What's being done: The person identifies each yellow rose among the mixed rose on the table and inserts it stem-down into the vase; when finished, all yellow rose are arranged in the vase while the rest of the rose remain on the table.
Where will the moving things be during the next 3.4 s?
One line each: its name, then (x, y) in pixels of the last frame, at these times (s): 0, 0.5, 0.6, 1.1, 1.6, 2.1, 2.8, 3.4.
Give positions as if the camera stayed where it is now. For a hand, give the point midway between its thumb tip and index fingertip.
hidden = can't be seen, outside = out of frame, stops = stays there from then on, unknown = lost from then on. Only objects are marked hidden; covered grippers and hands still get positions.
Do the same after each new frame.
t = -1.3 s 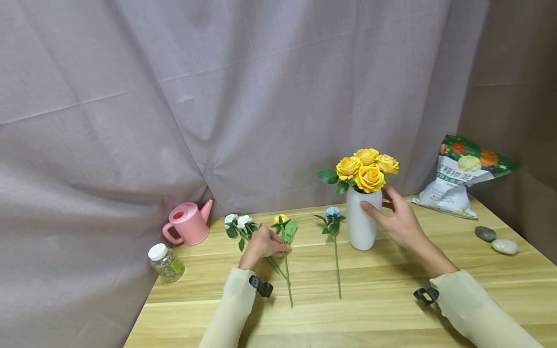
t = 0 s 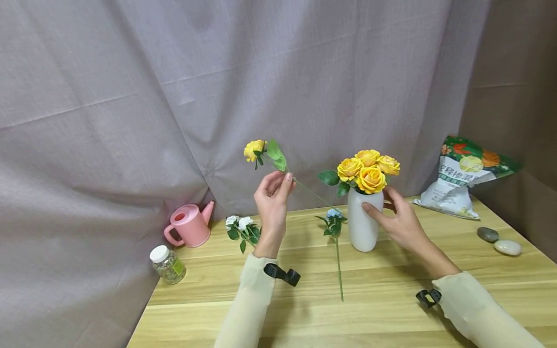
yellow rose with green stem: (277, 164) (288, 152) (291, 152) (302, 150) (336, 169) (347, 169) (356, 164) (354, 171)
left hand: (298, 175) (311, 162) (313, 162) (325, 162) (357, 181) (363, 189) (368, 174) (365, 185)

